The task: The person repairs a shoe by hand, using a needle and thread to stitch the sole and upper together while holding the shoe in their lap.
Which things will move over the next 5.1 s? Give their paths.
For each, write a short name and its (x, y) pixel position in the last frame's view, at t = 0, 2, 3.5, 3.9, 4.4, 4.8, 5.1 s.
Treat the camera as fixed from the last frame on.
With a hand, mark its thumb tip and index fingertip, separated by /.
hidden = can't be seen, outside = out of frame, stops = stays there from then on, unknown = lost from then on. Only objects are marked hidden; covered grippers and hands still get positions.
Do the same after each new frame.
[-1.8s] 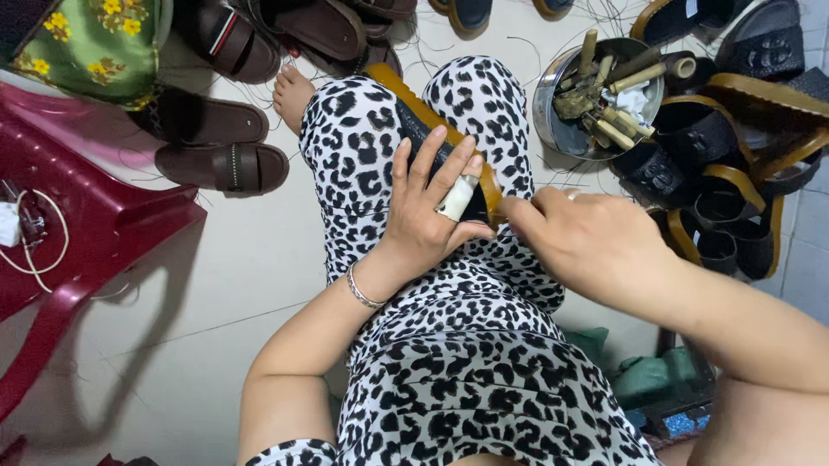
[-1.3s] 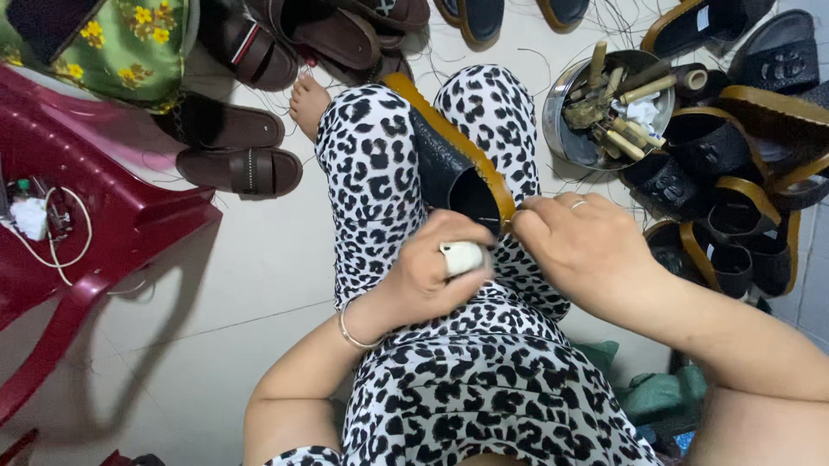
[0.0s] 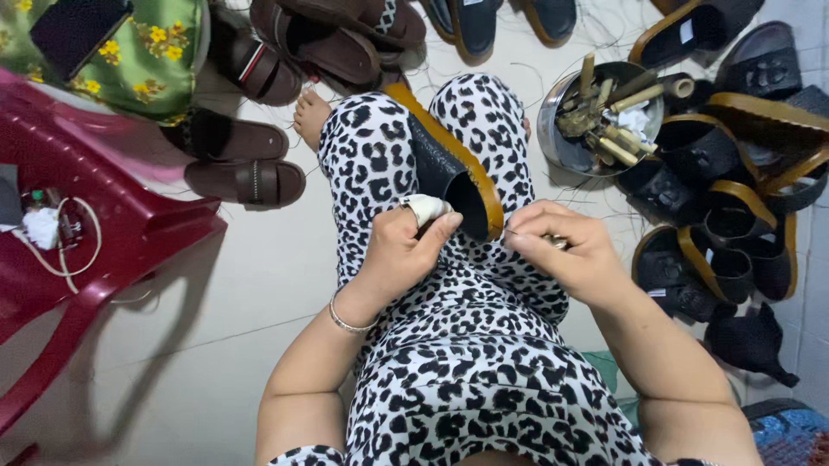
stitching awl: (549, 239) (579, 199) (522, 217) (518, 221) stops
left hand: (453, 220)/(449, 220) (379, 207)/(391, 220) (470, 233)/(463, 224) (468, 220)/(463, 216) (486, 270)/(472, 272) (383, 187)/(379, 182) (473, 238)/(460, 244)
right hand: (512, 241)/(509, 246) (550, 226)/(540, 168) (520, 225)/(516, 203) (519, 226)/(512, 208) stops

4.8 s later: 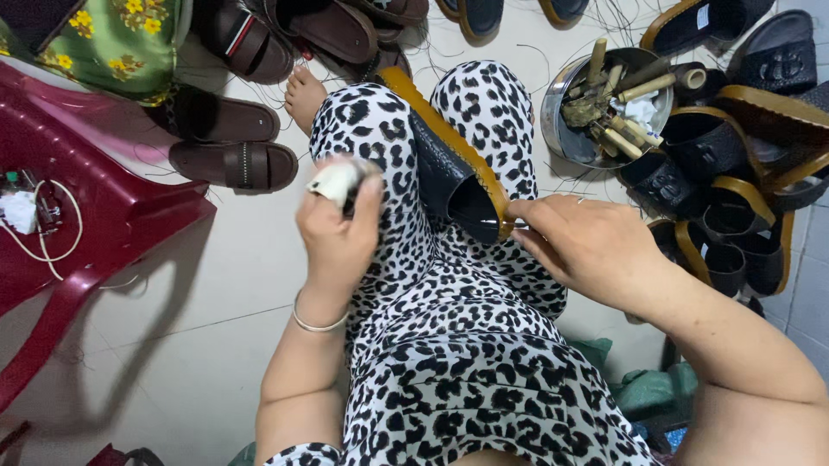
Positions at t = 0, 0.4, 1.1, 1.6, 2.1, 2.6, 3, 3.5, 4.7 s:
stitching awl: (523, 225) (522, 227) (521, 234) (573, 228) (561, 233) (505, 260) (806, 117) (551, 235) hidden
left hand: (379, 185)/(375, 180) (473, 240)/(459, 245) (487, 248)/(491, 221) (470, 219)/(472, 211) (474, 222)/(462, 225) (444, 233)/(462, 211) (424, 267)/(403, 286) (249, 178)/(283, 173) (343, 214)/(284, 199)
right hand: (519, 232)/(513, 210) (517, 233)/(513, 210) (526, 238)/(510, 217) (558, 243)/(545, 212) (525, 231)/(522, 249) (496, 256)/(475, 248) (782, 89)/(783, 75) (531, 256)/(522, 268) (492, 192)/(479, 164)

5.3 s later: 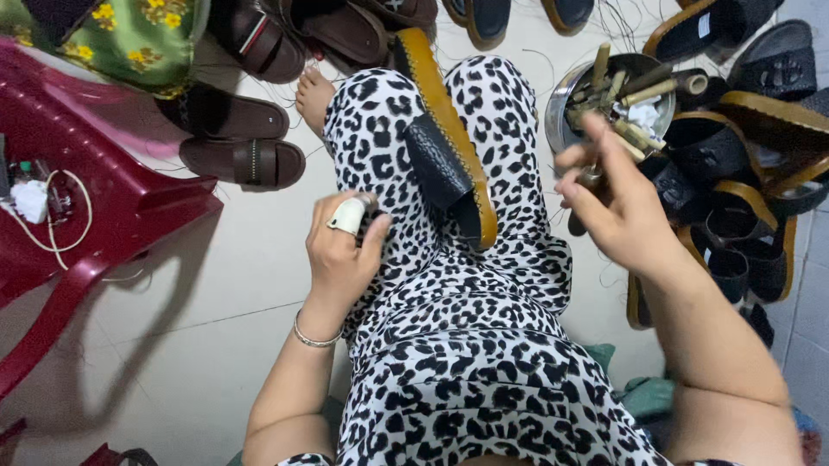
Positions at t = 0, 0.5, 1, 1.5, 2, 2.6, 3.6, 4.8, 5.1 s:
stitching awl: (587, 176) (547, 236) (558, 238) (517, 226) (516, 227) (515, 230) (567, 262) (566, 217) (592, 233)
left hand: (399, 218)/(381, 205) (492, 251)/(474, 174) (509, 245)/(484, 177) (505, 242)/(486, 192) (502, 263)/(494, 250) (472, 235)/(478, 223) (460, 219)/(461, 203) (327, 156)/(352, 165) (514, 251)/(504, 231)
right hand: (560, 190)/(572, 126) (539, 257)/(519, 228) (586, 265)/(525, 224) (511, 233)/(524, 221) (531, 232)/(522, 224) (518, 234)/(514, 220) (542, 265)/(528, 275) (567, 176)/(565, 218) (557, 225)/(540, 217)

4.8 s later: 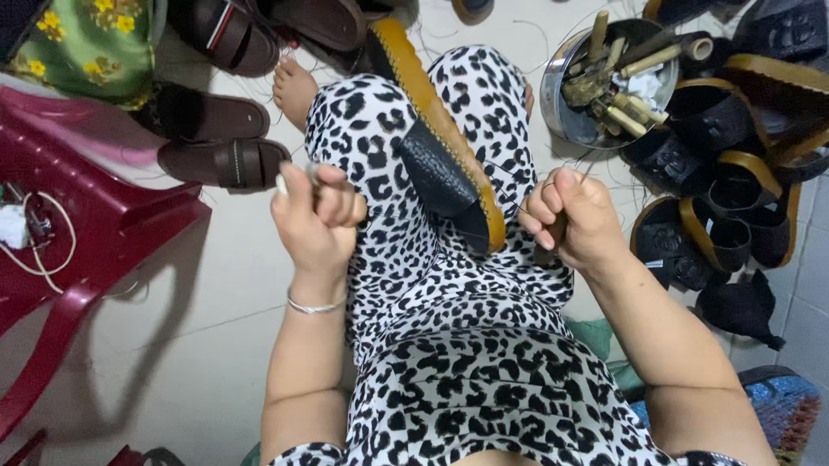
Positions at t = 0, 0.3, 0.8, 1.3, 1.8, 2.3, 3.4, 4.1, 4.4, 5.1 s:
stitching awl: (562, 217) (589, 243) (551, 229) (559, 231) (511, 224) (506, 227) hidden (549, 238) (570, 229) (565, 205)
left hand: (304, 169)/(331, 178) (509, 256)/(498, 234) (306, 182)/(276, 162) (507, 253)/(474, 181) (511, 240)/(477, 176) (474, 261)/(481, 245) (470, 251)/(481, 225) (317, 199)/(362, 183) (267, 172)/(312, 162) (272, 206)/(279, 222)
right hand: (562, 174)/(562, 217) (552, 235)/(534, 227) (551, 252)/(510, 222) (593, 242)/(519, 223) (509, 233)/(520, 215) (517, 233)/(515, 222) (490, 253)/(477, 244) (523, 250)/(510, 226) (581, 199)/(559, 251) (557, 229)/(537, 173)

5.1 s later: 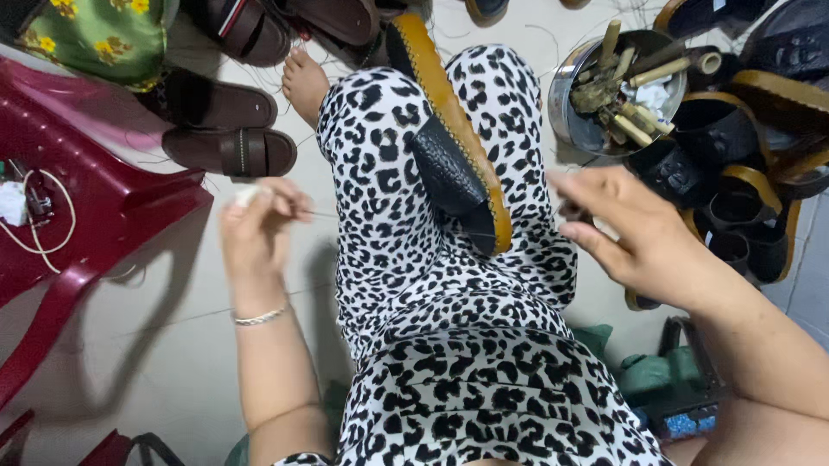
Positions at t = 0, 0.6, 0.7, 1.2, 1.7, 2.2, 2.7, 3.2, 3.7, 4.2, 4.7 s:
stitching awl: (573, 212) (550, 227) (551, 227) (520, 218) (512, 228) (536, 224) (583, 225) (520, 265) (764, 114) (571, 254) (561, 241)
left hand: (281, 202)/(287, 219) (499, 260)/(460, 183) (510, 258)/(473, 186) (511, 242)/(477, 180) (485, 246)/(478, 240) (485, 248)/(488, 229) (491, 235)/(483, 196) (463, 237)/(468, 211) (437, 267)/(442, 273) (271, 181)/(317, 181) (458, 217)/(452, 190)
right hand: (564, 236)/(546, 179) (565, 246)/(517, 223) (585, 244)/(517, 220) (527, 235)/(527, 213) (517, 232)/(517, 214) (545, 232)/(512, 212) (553, 231)/(539, 226) (516, 256)/(490, 250) (716, 96)/(718, 81) (539, 248)/(522, 269) (543, 218)/(527, 238)

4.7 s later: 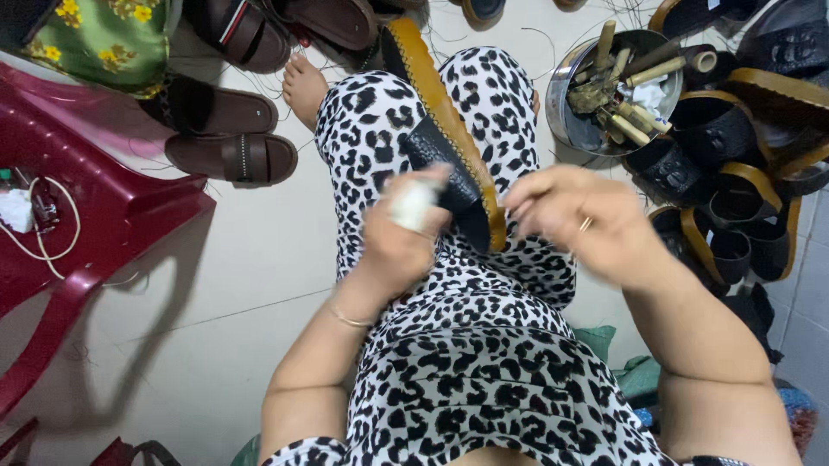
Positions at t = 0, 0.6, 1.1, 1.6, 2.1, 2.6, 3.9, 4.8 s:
stitching awl: (553, 235) (544, 223) (545, 222) (522, 215) (506, 216) (508, 222) (593, 200) hidden
left hand: (451, 212)/(444, 186) (304, 188)/(281, 176) (510, 251)/(463, 173) (505, 249)/(467, 172) (491, 238)/(474, 217) (473, 272)/(484, 254) (491, 254)/(467, 216) (304, 253)/(332, 266)
right hand: (533, 212)/(519, 232) (547, 242)/(509, 207) (561, 235)/(511, 209) (528, 227)/(513, 208) (513, 225)/(514, 217) (513, 229)/(513, 224) (602, 222)/(577, 171) (818, 167)/(813, 136)

